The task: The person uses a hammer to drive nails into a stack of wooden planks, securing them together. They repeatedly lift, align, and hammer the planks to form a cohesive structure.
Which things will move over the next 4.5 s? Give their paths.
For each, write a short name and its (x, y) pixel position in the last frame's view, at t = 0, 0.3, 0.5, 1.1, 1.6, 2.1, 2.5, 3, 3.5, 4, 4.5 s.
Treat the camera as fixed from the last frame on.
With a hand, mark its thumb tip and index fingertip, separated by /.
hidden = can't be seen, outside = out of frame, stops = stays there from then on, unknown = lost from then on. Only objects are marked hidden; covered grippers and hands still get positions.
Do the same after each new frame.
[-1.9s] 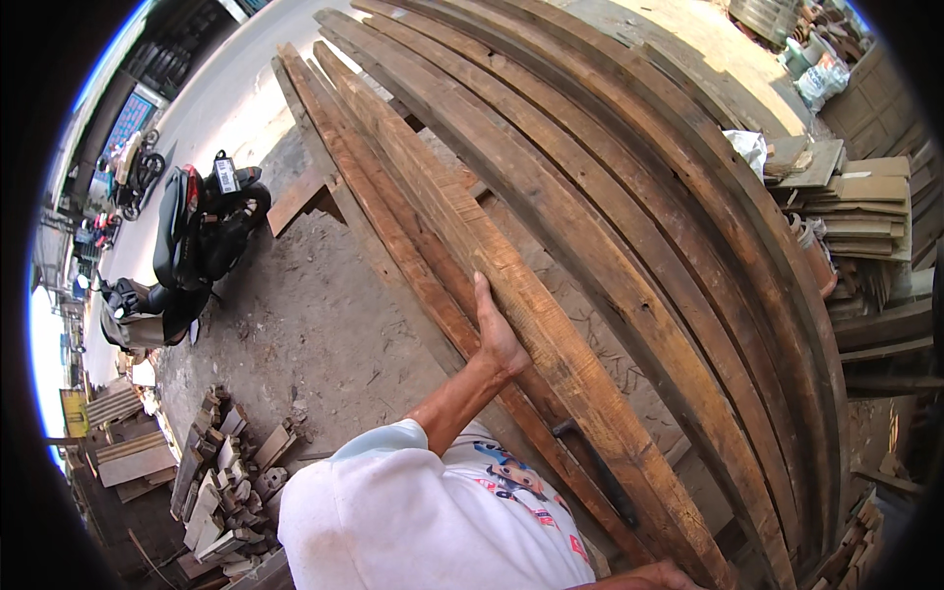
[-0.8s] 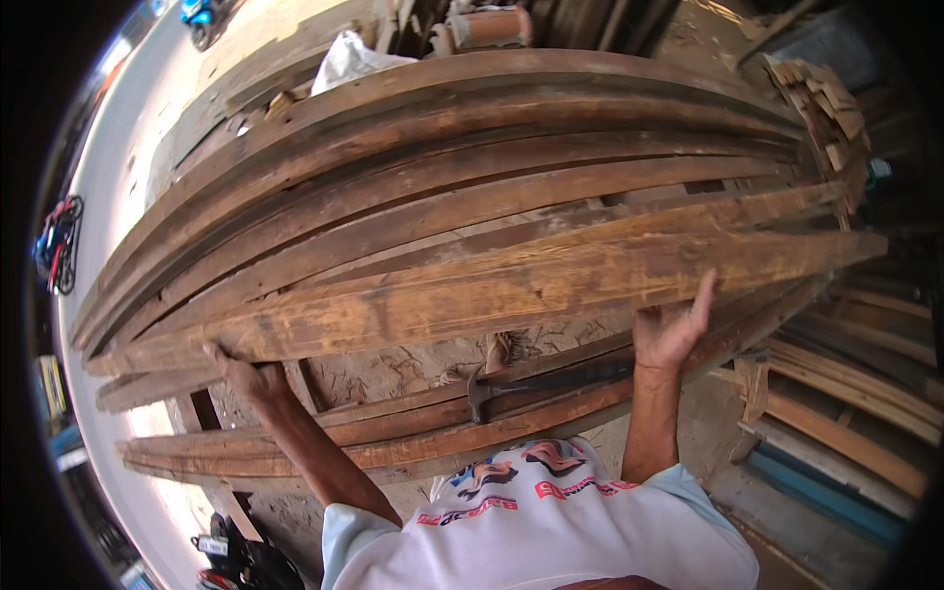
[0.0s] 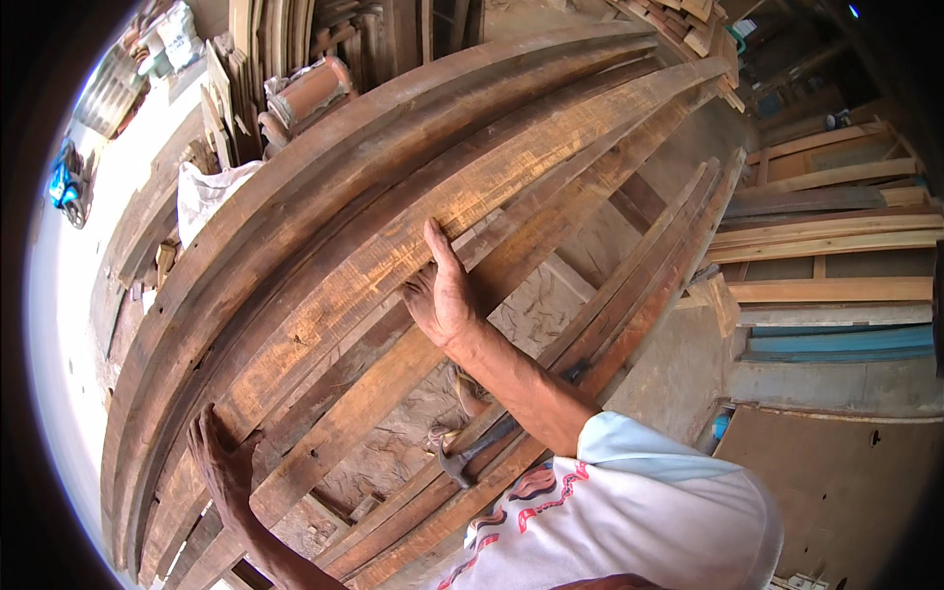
golden-brown wooden beam: (354, 283) (334, 280) (317, 278) (285, 309) (257, 321) stops
claw hammer: (494, 432) (494, 432) (494, 432) (494, 432) (494, 432) (494, 432) (494, 432) (504, 413) (491, 409) (513, 427) (586, 455)
thick grey-brown wooden plank: (450, 454) (450, 454) (450, 454) (450, 454) (450, 454) (450, 454) (450, 454) (450, 454) (390, 475) (407, 474) (409, 458)
left hand: (255, 441)/(205, 404) (235, 435)/(195, 399) (228, 430)/(191, 396) (236, 404)/(204, 382) (237, 419)/(213, 411) (364, 496)/(318, 502) (355, 580)/outside (363, 570)/(371, 561) (421, 542)/(372, 537) (346, 517)/(331, 518) (338, 517)/(332, 517)
right hand: (438, 222)/(413, 218) (403, 222)/(385, 223) (380, 221)/(368, 225) (370, 228)/(371, 244) (426, 340)/(427, 293) (433, 350)/(402, 314) (459, 344)/(440, 312) (516, 412)/(504, 393) (505, 406)/(500, 391) (518, 436)/(531, 418) (572, 466)/(585, 460)

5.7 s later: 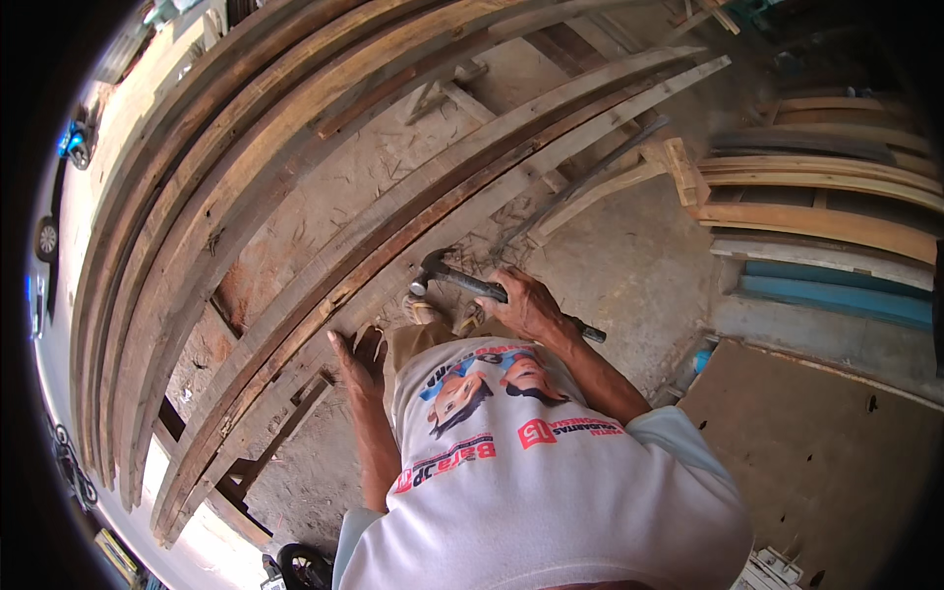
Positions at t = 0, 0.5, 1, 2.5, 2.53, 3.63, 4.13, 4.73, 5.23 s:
claw hammer: (484, 289) (514, 265) (600, 242) (665, 173) (666, 173) (713, 179) (697, 197) (689, 183) (693, 177)
narrow grey wooden plank: (354, 316) (384, 288) (403, 251) (511, 169) (511, 169) (424, 242) (438, 243) (463, 257) (459, 253)
left hand: (336, 331)/(364, 325) (406, 296)/(380, 268) (402, 281)/(378, 261) (597, 164)/(583, 164) (596, 164)/(583, 165) (498, 213)/(471, 187) (499, 218)/(477, 203) (514, 231)/(503, 182) (508, 231)/(507, 186)
right hand: (483, 301)/(494, 283) (510, 280)/(525, 270) (597, 255)/(604, 248) (660, 190)/(672, 171) (661, 191)/(672, 172) (698, 177)/(705, 175) (686, 202)/(692, 201) (678, 188)/(684, 191) (686, 177)/(680, 185)

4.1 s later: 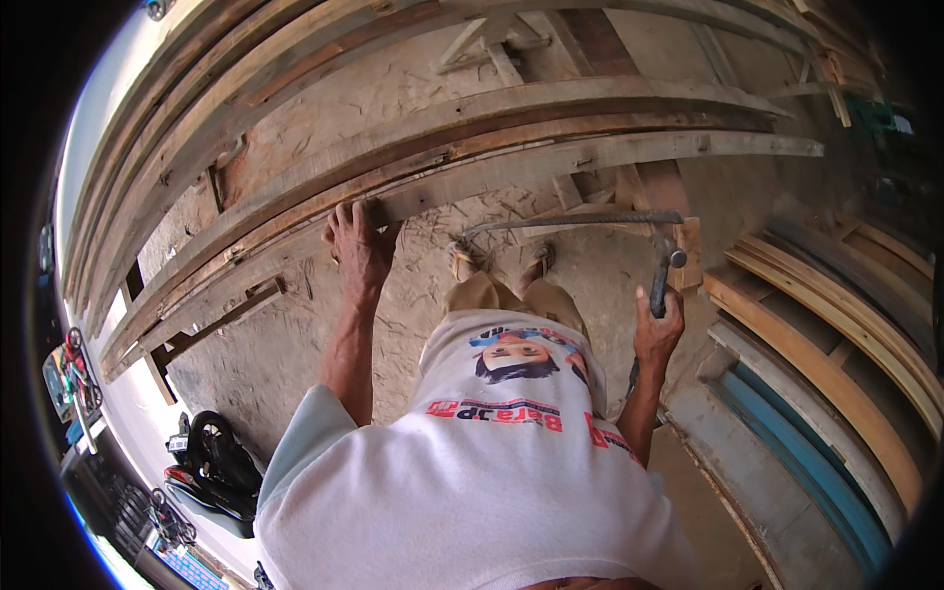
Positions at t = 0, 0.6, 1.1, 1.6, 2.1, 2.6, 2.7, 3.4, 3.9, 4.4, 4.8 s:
claw hammer: (658, 292) (656, 271) (645, 271) (626, 215) (710, 213) (687, 201) (710, 218) (610, 236) (611, 243) (657, 220) (641, 223)
narrow grey wooden plank: (347, 221) (368, 242) (365, 237) (370, 231) (370, 230) (375, 226) (375, 226) (382, 226) (379, 230) stops
left hand: (398, 221)/(373, 200) (419, 237)/(412, 184) (402, 238)/(424, 187) (422, 238)/(427, 198) (420, 241)/(423, 203) (421, 238)/(425, 196) (420, 240)/(424, 199) (423, 239)/(428, 198) (424, 242)/(426, 200) stops
right hand: (643, 290)/(655, 292) (640, 269)/(649, 275) (638, 265)/(631, 271) (612, 218)/(618, 217) (672, 201)/(666, 205) (658, 199)/(659, 208) (677, 202)/(674, 203) (595, 230)/(610, 236) (602, 233)/(614, 245) (630, 211)/(634, 219) (618, 226)/(623, 240)

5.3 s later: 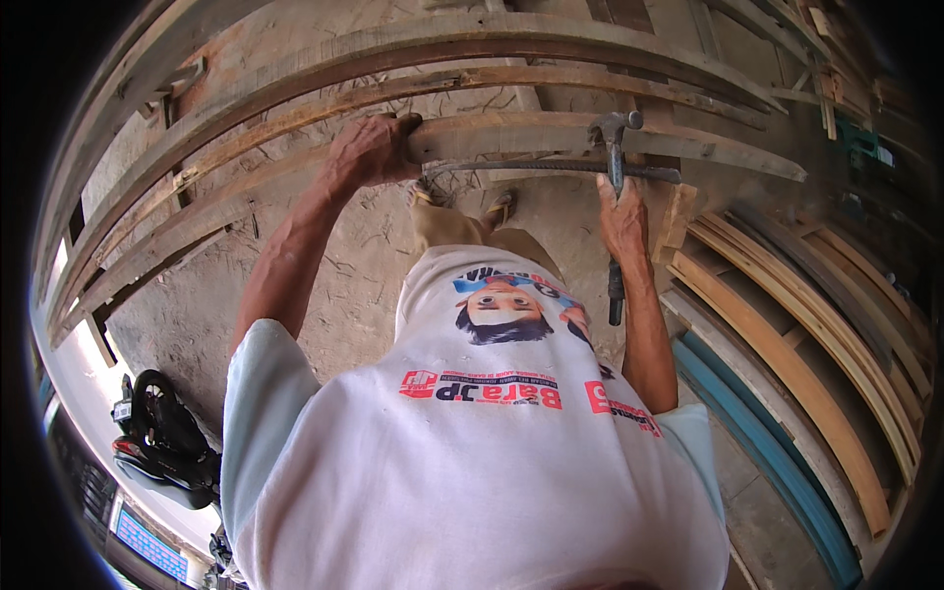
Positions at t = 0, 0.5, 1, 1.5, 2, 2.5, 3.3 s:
claw hammer: (617, 184) (617, 185) (612, 209) (662, 194) (629, 174) (624, 191) (627, 208)
narrow grey wooden plank: (354, 156) (351, 163) (332, 168) (349, 139) (356, 150) (359, 154) (277, 172)
left hand: (410, 162)/(414, 123) (415, 173)/(413, 136) (417, 164)/(414, 134) (411, 152)/(408, 127) (410, 165)/(416, 123) (412, 164)/(421, 129) (345, 118)/(314, 88)
right hand: (603, 176)/(614, 187) (603, 182)/(614, 196) (604, 221)/(618, 225) (650, 197)/(648, 202) (617, 177)/(628, 181) (614, 202)/(629, 208) (613, 215)/(616, 220)

